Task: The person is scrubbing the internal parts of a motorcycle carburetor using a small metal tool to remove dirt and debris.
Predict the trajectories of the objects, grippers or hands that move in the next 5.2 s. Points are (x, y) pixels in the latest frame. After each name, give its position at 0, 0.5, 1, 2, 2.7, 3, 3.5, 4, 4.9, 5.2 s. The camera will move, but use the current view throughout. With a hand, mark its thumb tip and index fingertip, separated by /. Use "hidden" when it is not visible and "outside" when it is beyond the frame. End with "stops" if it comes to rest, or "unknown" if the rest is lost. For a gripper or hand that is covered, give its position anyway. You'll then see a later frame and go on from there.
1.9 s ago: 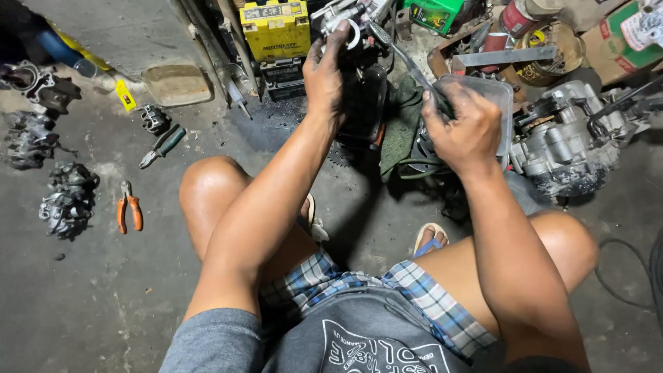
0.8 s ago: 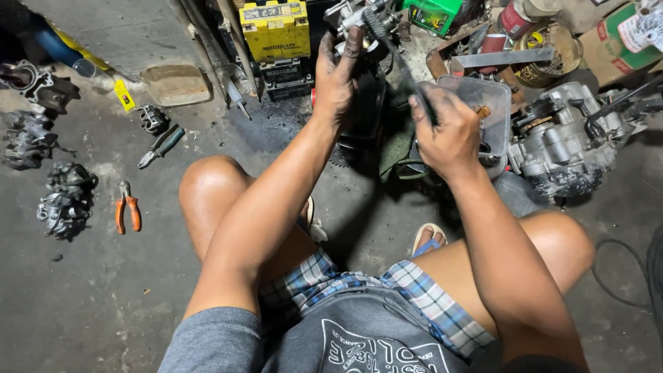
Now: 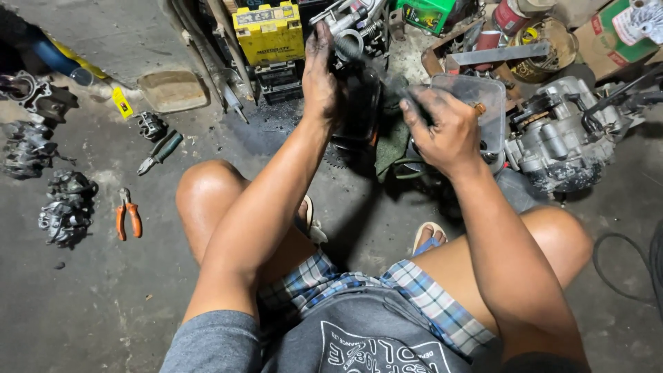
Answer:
silver metal carburetor: (352, 29) (350, 29) (338, 36) (356, 39) (367, 44) (349, 30) (349, 28) (333, 19) (339, 23) (340, 22)
green-handled toothbrush: (394, 81) (423, 68) (406, 89) (409, 96) (408, 100) (428, 79) (387, 113) (432, 82) (396, 95) (400, 93)
left hand: (335, 60)/(324, 26) (330, 40)/(319, 19) (346, 38)/(311, 24) (372, 55)/(333, 21) (381, 62)/(343, 21) (347, 34)/(320, 14) (315, 24)/(313, 25) (313, 25)/(301, 6) (343, 37)/(304, 4) (346, 36)/(306, 1)
right hand: (405, 107)/(410, 89) (446, 97)/(453, 76) (419, 107)/(429, 95) (426, 101)/(462, 133) (423, 105)/(437, 93) (437, 102)/(444, 100) (398, 129)/(402, 106) (434, 91)/(437, 76) (404, 114)/(417, 102) (411, 108)/(418, 103)

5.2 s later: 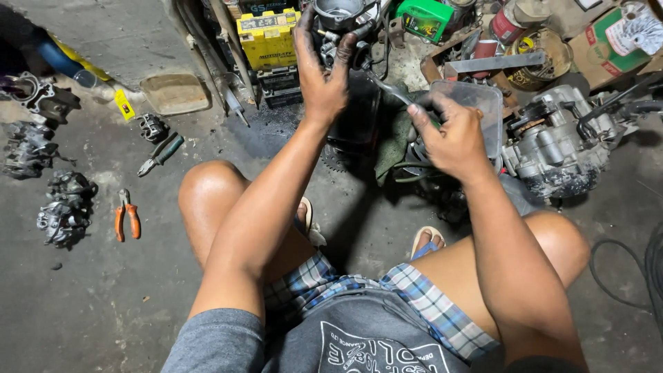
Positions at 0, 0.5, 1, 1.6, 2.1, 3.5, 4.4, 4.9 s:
silver metal carburetor: (342, 27) (344, 28) (348, 27) (331, 38) (353, 100) (344, 93) (349, 76) (356, 81)
green-handled toothbrush: (400, 96) (401, 94) (401, 94) (444, 99) (416, 100) (386, 127) (436, 90) (447, 102)
left hand: (348, 40)/(308, 6) (349, 49)/(306, 16) (354, 50)/(313, 7) (308, 19)/(301, 24) (353, 76)/(348, 78) (342, 47)/(349, 67) (347, 48)/(360, 58) (350, 70)/(361, 54)
right hand: (411, 111)/(417, 106) (421, 107)/(414, 106) (411, 112)/(412, 113) (441, 105)/(447, 94) (422, 113)/(436, 97) (391, 139)/(399, 124) (456, 102)/(456, 87) (448, 111)/(453, 92)

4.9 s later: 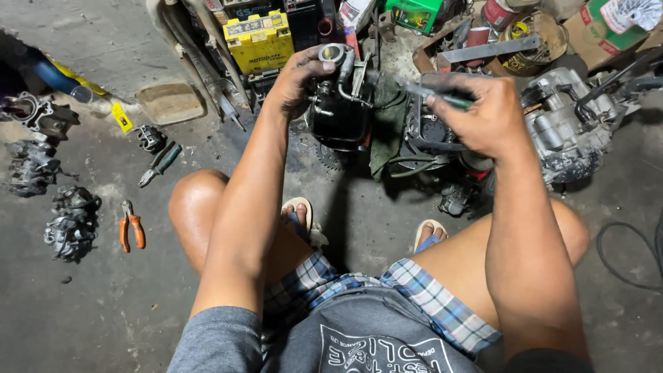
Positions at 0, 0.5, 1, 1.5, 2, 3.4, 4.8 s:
silver metal carburetor: (340, 79) (333, 71) (327, 67) (336, 72) (338, 75) (333, 69) (352, 67)
green-handled toothbrush: (431, 93) (408, 101) (410, 83) (412, 91) (425, 91) (406, 88) (421, 97)
left hand: (333, 68)/(344, 51) (310, 55)/(332, 49) (302, 45)/(329, 36) (322, 41)/(337, 50) (324, 44)/(338, 54) (310, 42)/(329, 54) (335, 60)/(350, 40)
right hand: (432, 102)/(437, 83) (427, 117)/(434, 96) (431, 99)/(433, 81) (429, 105)/(437, 89) (439, 103)/(449, 91) (427, 108)/(432, 98) (431, 105)/(445, 98)

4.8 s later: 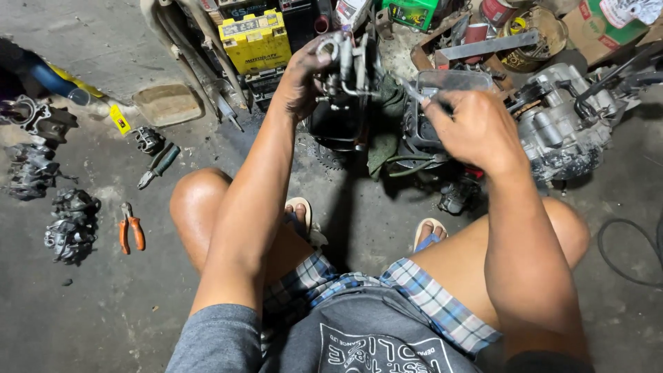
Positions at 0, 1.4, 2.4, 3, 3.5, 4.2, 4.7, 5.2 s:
silver metal carburetor: (346, 66) (333, 31) (350, 30) (338, 24) (362, 45) (380, 58) (376, 54) (375, 54)
green-handled toothbrush: (416, 95) (403, 92) (373, 70) (368, 74) (412, 65) (425, 72) (430, 89) (427, 79)
left hand: (329, 60)/(344, 39) (349, 68)/(278, 13) (372, 74)/(312, 11) (358, 58)/(286, 11) (378, 87)/(327, 20) (390, 103)/(345, 31) (386, 98)/(338, 31) (381, 99)/(347, 34)
right hand: (427, 104)/(441, 97) (404, 102)/(411, 98) (384, 99)/(392, 83) (384, 102)/(395, 86) (423, 88)/(434, 75) (434, 100)/(442, 97) (438, 102)/(444, 88) (441, 99)/(448, 95)

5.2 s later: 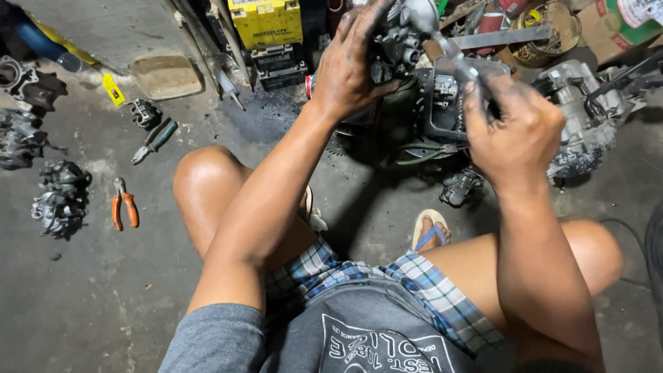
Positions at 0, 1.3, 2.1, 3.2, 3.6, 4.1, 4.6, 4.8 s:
silver metal carburetor: (402, 33) (403, 28) (389, 23) (372, 16) (341, 14) (330, 22) (369, 22) (370, 20)
green-handled toothbrush: (460, 62) (463, 68) (424, 73) (428, 86) (386, 115) (407, 81) (426, 59) (427, 58)
left hand: (401, 83)/(376, 7) (406, 72)/(360, 1) (400, 63)/(348, 2) (388, 50)/outside (338, 4)/outside (295, 1)/outside (352, 15)/(355, 4) (359, 15)/(360, 7)
right hand: (474, 84)/(480, 81) (476, 96)/(491, 82) (440, 108)/(453, 95) (442, 121)/(453, 104) (400, 132)/(404, 134) (417, 97)/(423, 89) (440, 89)/(452, 76) (443, 89)/(452, 72)

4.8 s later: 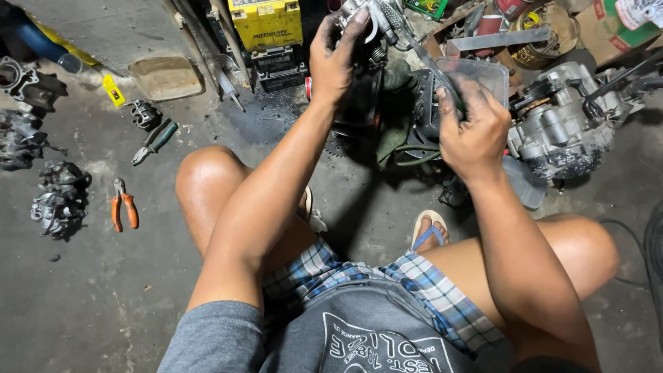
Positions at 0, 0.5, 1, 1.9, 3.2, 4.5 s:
green-handled toothbrush: (427, 60) (430, 54) (435, 56) (436, 70) (452, 69) (461, 59)
left hand: (360, 18)/(360, 10) (387, 35)/(362, 10) (402, 48)/outside (395, 49)/outside (397, 49)/outside (385, 35)/outside
right hand: (443, 91)/(452, 75) (446, 89)/(453, 79) (446, 92)/(454, 79) (452, 99)/(453, 93) (473, 92)/(483, 80) (486, 88)/(488, 78)

